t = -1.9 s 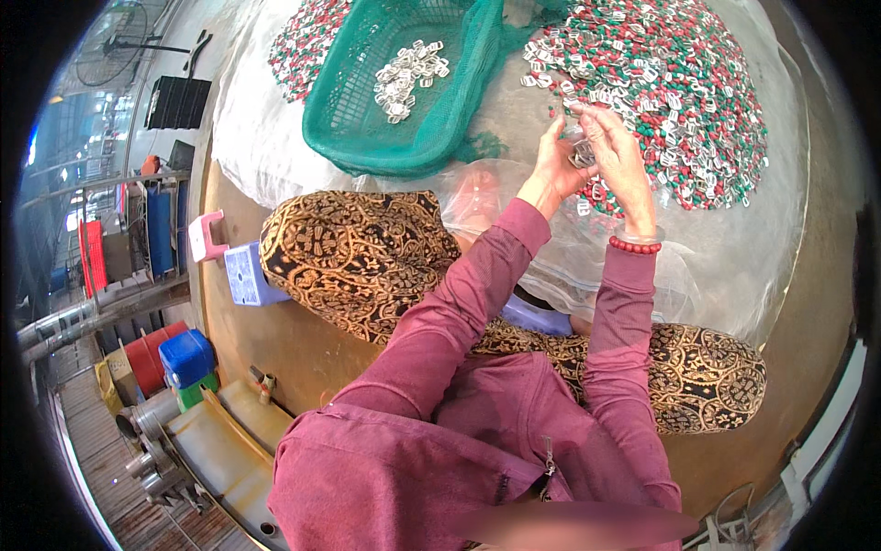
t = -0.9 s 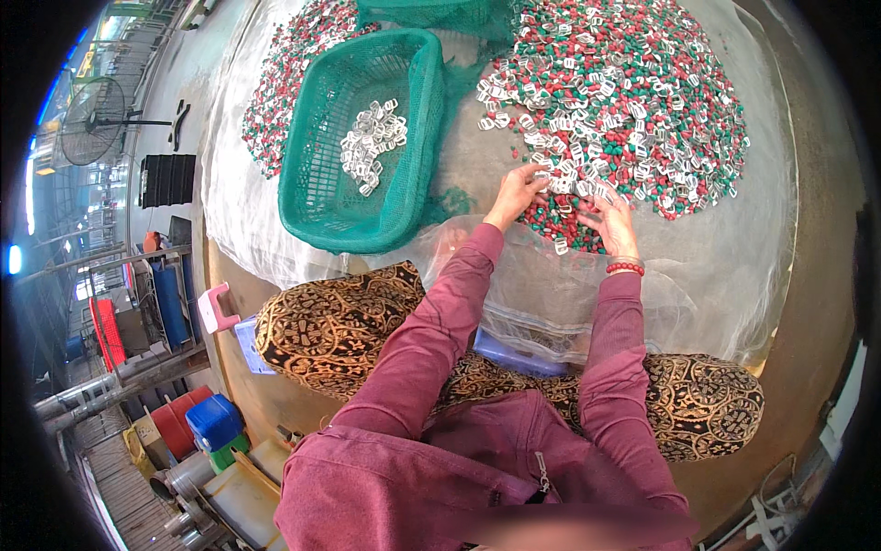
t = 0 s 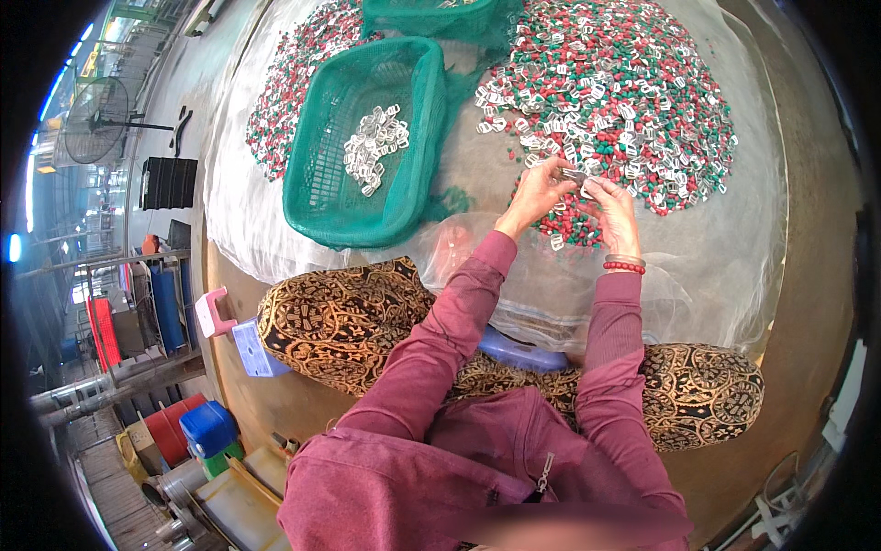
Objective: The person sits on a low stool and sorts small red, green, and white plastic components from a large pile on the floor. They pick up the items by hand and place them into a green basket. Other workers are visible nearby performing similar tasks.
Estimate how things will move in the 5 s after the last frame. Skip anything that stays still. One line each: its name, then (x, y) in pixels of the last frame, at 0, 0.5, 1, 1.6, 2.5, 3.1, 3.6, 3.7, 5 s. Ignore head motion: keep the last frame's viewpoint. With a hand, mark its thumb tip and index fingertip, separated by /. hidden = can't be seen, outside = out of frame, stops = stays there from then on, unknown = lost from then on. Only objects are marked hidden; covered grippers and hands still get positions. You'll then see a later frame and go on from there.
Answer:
handful of silver buckles: (562, 175) (567, 171) (558, 162) (552, 173) (554, 180) (543, 166) (550, 173) (541, 173) (512, 199)
left hand: (574, 187)/(568, 168) (566, 173)/(572, 163) (562, 172)/(570, 163) (560, 177)/(565, 170) (573, 191)/(575, 173) (561, 168)/(558, 162) (554, 173)/(559, 176) (543, 166)/(556, 173) (518, 195)/(517, 190)
right hand: (590, 184)/(585, 179) (595, 177)/(580, 176) (589, 175)/(580, 176) (578, 179)/(572, 181) (590, 178)/(586, 174) (585, 176)/(580, 171) (600, 171)/(595, 164) (599, 166)/(593, 159) (556, 210)/(577, 175)

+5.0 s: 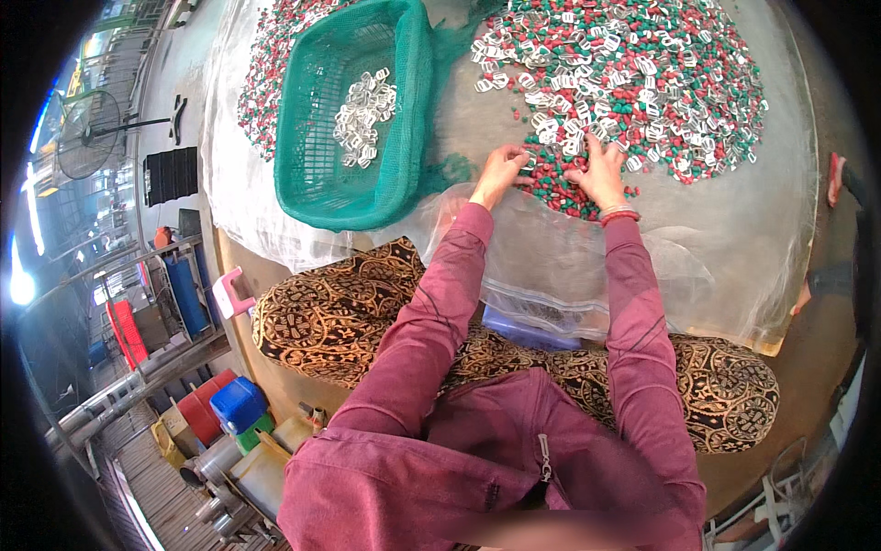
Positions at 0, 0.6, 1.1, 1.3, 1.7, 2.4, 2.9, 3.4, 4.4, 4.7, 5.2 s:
handful of silver buckles: (520, 163) (561, 151) (558, 150) (552, 162) (545, 151) (550, 148) (565, 169) (531, 129) (534, 132) (545, 131) (561, 163)
handful of silver buckles: hidden (620, 174) (626, 158) (637, 169) (642, 176) (626, 173) (642, 175) (603, 157) (580, 159) (612, 141) (566, 164)
left hand: (526, 158)/(526, 152) (571, 162)/(570, 145) (560, 168)/(567, 156) (556, 176)/(556, 166) (542, 136)/(556, 138) (559, 139)/(563, 140) (570, 176)/(562, 165) (537, 113)/(545, 111) (540, 138)/(533, 132) (556, 129)/(557, 133) (541, 141)/(567, 135)
right hand: (570, 173)/(591, 134) (622, 157)/(615, 158) (618, 159)/(630, 140) (612, 170)/(624, 159) (650, 159)/(644, 157) (616, 171)/(632, 163) (649, 147)/(635, 146) (603, 155)/(601, 154) (573, 155)/(578, 160) (614, 140)/(609, 144) (563, 171)/(553, 142)

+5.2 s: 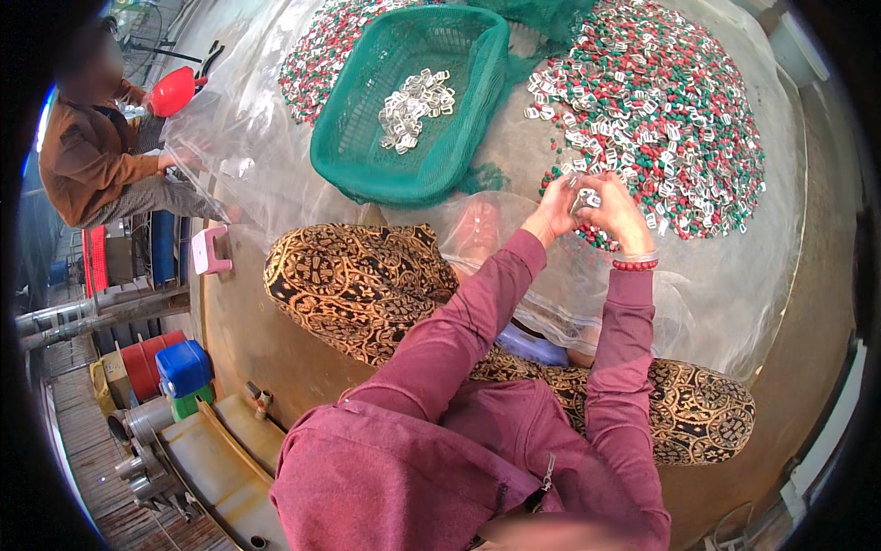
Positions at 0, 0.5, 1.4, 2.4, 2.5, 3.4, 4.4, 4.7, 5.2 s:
handful of silver buckles: (585, 197) (408, 92) hidden hidden hidden hidden hidden hidden hidden
handful of silver buckles: hidden hidden hidden hidden hidden (616, 225) (629, 219) (677, 188) hidden
left hand: (571, 174)/(594, 175) (399, 76)/(401, 73) (588, 185)/(591, 175) (577, 209)/(571, 190) (569, 212)/(564, 192) (588, 212)/(581, 199) (585, 208)/(580, 195) (592, 207)/(592, 192) outside
right hand: (587, 202)/(585, 176) (631, 204)/(658, 186) (615, 197)/(610, 188) (599, 200)/(616, 195) (588, 201)/(600, 191) (607, 220)/(617, 220) (645, 212)/(641, 211) (660, 162)/(660, 159) (801, 184)/(784, 154)

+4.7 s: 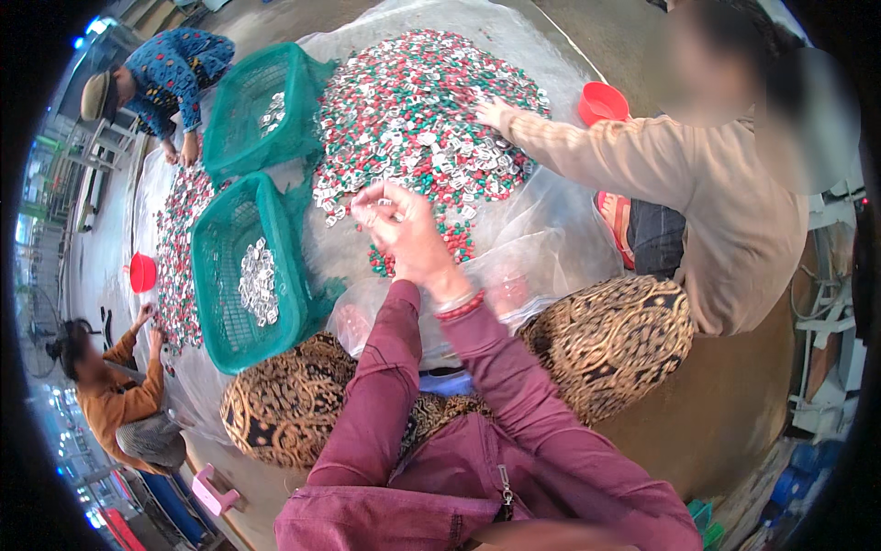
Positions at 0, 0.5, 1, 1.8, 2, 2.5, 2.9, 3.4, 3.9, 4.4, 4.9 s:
handful of silver buckles: hidden hidden hidden (362, 228) (351, 227) (377, 228) (396, 223) (374, 224) (378, 228) (357, 223) (389, 230)
handful of silver buckles: (387, 209) hidden hidden (430, 205) (446, 200) (437, 205) (447, 216) (442, 208) (454, 202) (411, 210) (457, 199)
left hand: (430, 244)/(421, 233) (258, 122)/(261, 112) (417, 219)/(410, 208) (353, 214)/(363, 221) (348, 212)/(355, 212) (385, 226)/(384, 224) (407, 224)/(405, 220) (379, 212)/(385, 217) (379, 229)/(381, 218) (354, 210)/(367, 215) (397, 232)/(390, 231)
right hand: (353, 212)/(357, 206) (386, 118)/(368, 115) (402, 100)/(398, 93) (432, 201)/(433, 206) (448, 184)/(440, 197) (435, 212)/(440, 208) (442, 211)/(441, 213) (445, 208)/(447, 197) (451, 185)/(444, 188) (419, 207)/(412, 204) (450, 179)/(445, 186)

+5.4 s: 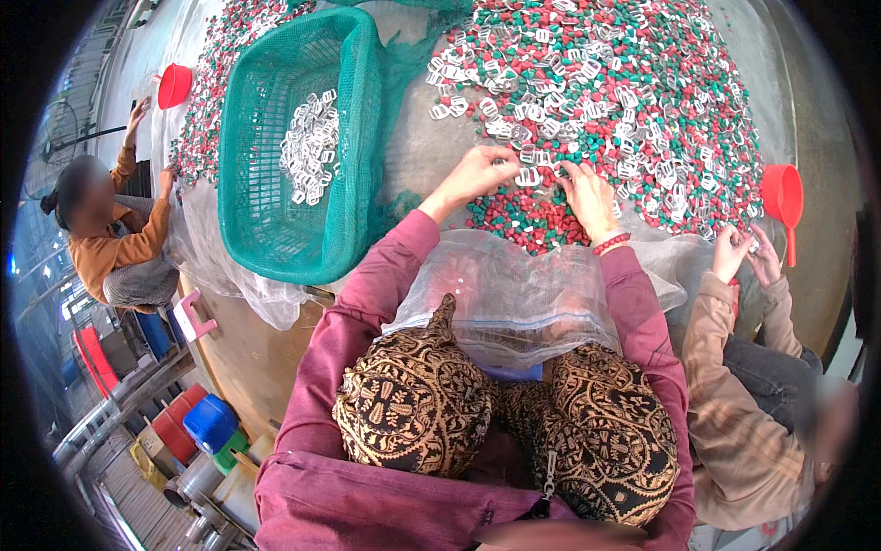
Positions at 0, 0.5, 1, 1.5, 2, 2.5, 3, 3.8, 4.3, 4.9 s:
handful of silver buckles: (507, 165) (519, 133) (519, 161) (564, 178) (526, 161) (531, 213) (347, 166) hidden hidden hidden
handful of silver buckles: (564, 172) (606, 176) (600, 208) (641, 230) (593, 221) (531, 213) (347, 166) hidden hidden hidden
left hand: (512, 169)/(509, 173) (536, 126)/(541, 131) (526, 152)/(520, 162) (564, 188)/(571, 177) (533, 136)/(540, 154) (511, 150)/(558, 169) (311, 151)/(324, 143) (509, 151)/(518, 116) (534, 167)/(531, 152) (543, 149)/(535, 147)
right hand: (566, 179)/(569, 165) (582, 185)/(598, 161) (596, 186)/(592, 183) (642, 204)/(635, 199) (621, 204)/(627, 197) (529, 192)/(525, 177) (579, 167)/(561, 137) (577, 155)/(560, 97) (585, 202)/(585, 186) (582, 195)/(583, 179)

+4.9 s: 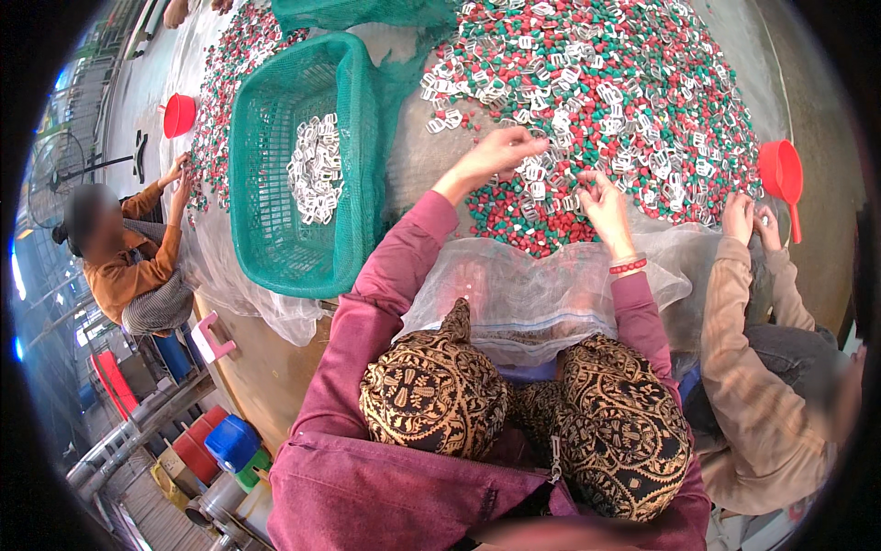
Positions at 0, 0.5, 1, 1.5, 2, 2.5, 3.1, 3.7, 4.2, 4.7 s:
handful of silver buckles: (527, 147) (488, 151) (519, 156) (508, 154) (495, 157) (520, 152) (517, 145) (535, 168) (544, 169) (563, 176)
handful of silver buckles: (586, 190) (546, 161) (607, 192) (599, 197) (565, 167) (633, 224) (579, 189) (595, 193) (580, 195) (594, 189)
left hand: (538, 151)/(531, 150) (504, 135)/(508, 145) (527, 154)/(515, 155) (518, 158)/(506, 146) (506, 132)/(512, 150) (527, 160)/(520, 137) (524, 131)/(527, 142) (552, 175)/(561, 166) (557, 184)/(560, 175) (567, 193)/(574, 184)
right hand: (580, 192)/(580, 177) (555, 172)/(554, 152) (606, 181)/(601, 178) (598, 177)/(595, 175) (567, 177)/(570, 158) (629, 203)/(619, 201) (582, 198)/(586, 187) (592, 188)/(585, 174) (580, 194)/(575, 181) (593, 179)/(588, 170)

